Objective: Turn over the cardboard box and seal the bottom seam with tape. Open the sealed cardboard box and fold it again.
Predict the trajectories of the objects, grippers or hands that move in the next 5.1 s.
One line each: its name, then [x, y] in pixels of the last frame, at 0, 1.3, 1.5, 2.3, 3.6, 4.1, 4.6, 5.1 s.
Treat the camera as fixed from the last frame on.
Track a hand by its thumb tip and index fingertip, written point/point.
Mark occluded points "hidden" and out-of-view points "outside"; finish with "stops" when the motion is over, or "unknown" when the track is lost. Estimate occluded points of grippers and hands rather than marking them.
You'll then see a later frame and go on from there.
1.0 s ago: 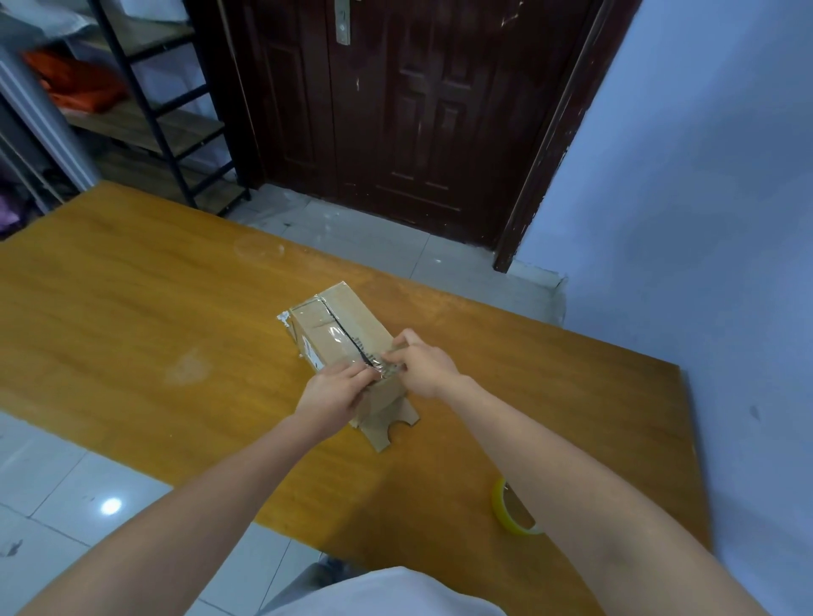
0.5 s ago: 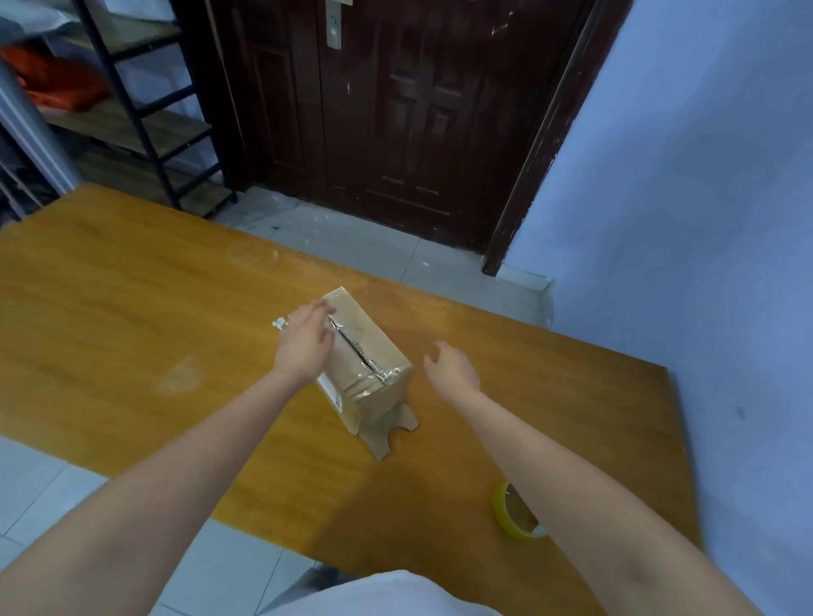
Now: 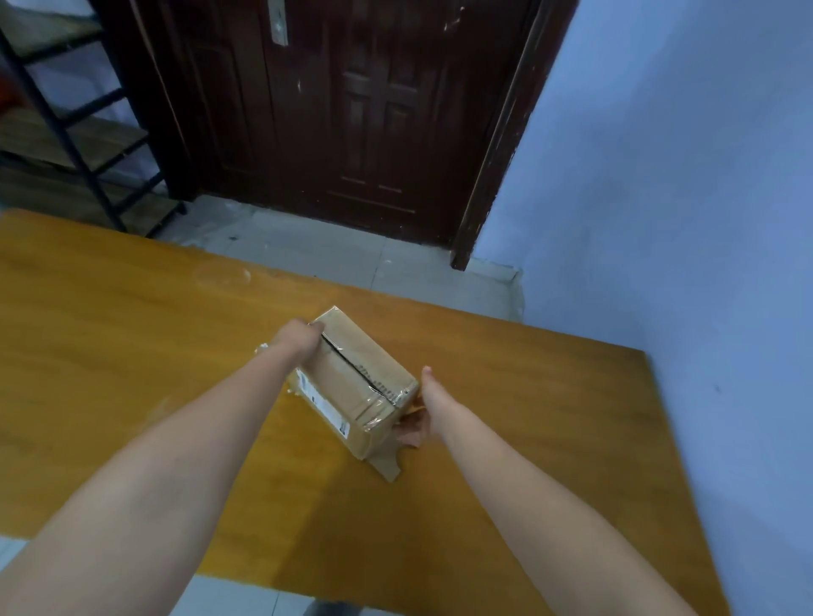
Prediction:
brown cardboard box: [353, 385] [442, 328] [431, 370] [422, 387] [425, 384] stops
left hand: [317, 323]/[307, 333] [364, 320]/[378, 312] [361, 339]/[375, 352] [362, 295]/[359, 296] [391, 391]/[421, 374] [408, 427]/[437, 396] [395, 457]/[433, 416] [406, 454]/[436, 414]
right hand: [419, 367]/[401, 411] [507, 364]/[506, 344] [504, 379]/[491, 374] [527, 360]/[528, 350] [447, 371]/[446, 334] [449, 330]/[444, 325] [440, 319]/[452, 292] [433, 331]/[443, 311]

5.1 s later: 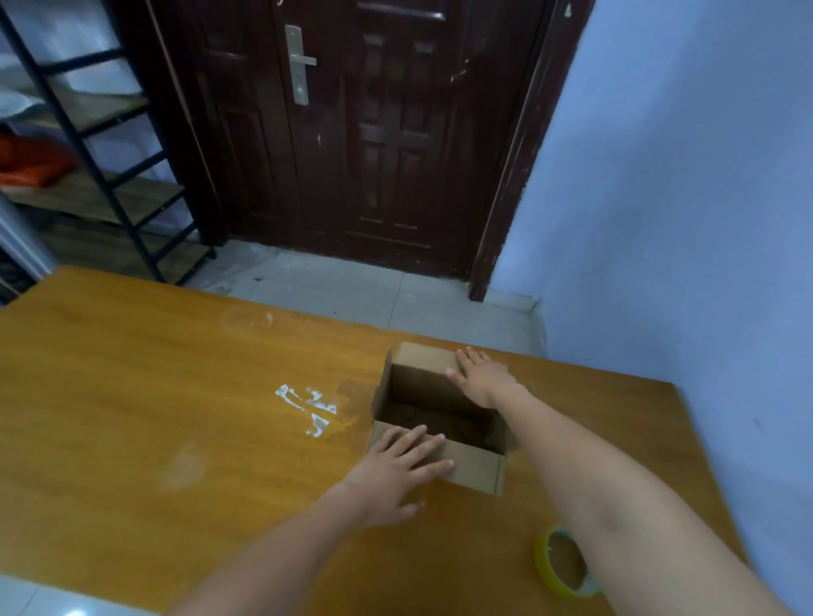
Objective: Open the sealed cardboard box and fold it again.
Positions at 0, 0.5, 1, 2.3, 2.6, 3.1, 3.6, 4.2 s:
brown cardboard box: [441, 418] [443, 411] [446, 412] [444, 420] [443, 428] [441, 422] [437, 419] [457, 401]
left hand: [425, 499]/[453, 457] [386, 351]/[385, 330] [418, 378]/[409, 386] [423, 417]/[421, 408] [419, 414]/[436, 368] [419, 413]/[421, 376] [431, 416]/[423, 375] [451, 414]/[438, 364]
right hand: [448, 370]/[458, 349] [535, 351]/[540, 360] [518, 366]/[503, 395] [501, 363]/[494, 372] [494, 383]/[487, 399] [469, 437]/[485, 407] [462, 448]/[491, 388] [482, 433]/[510, 369]

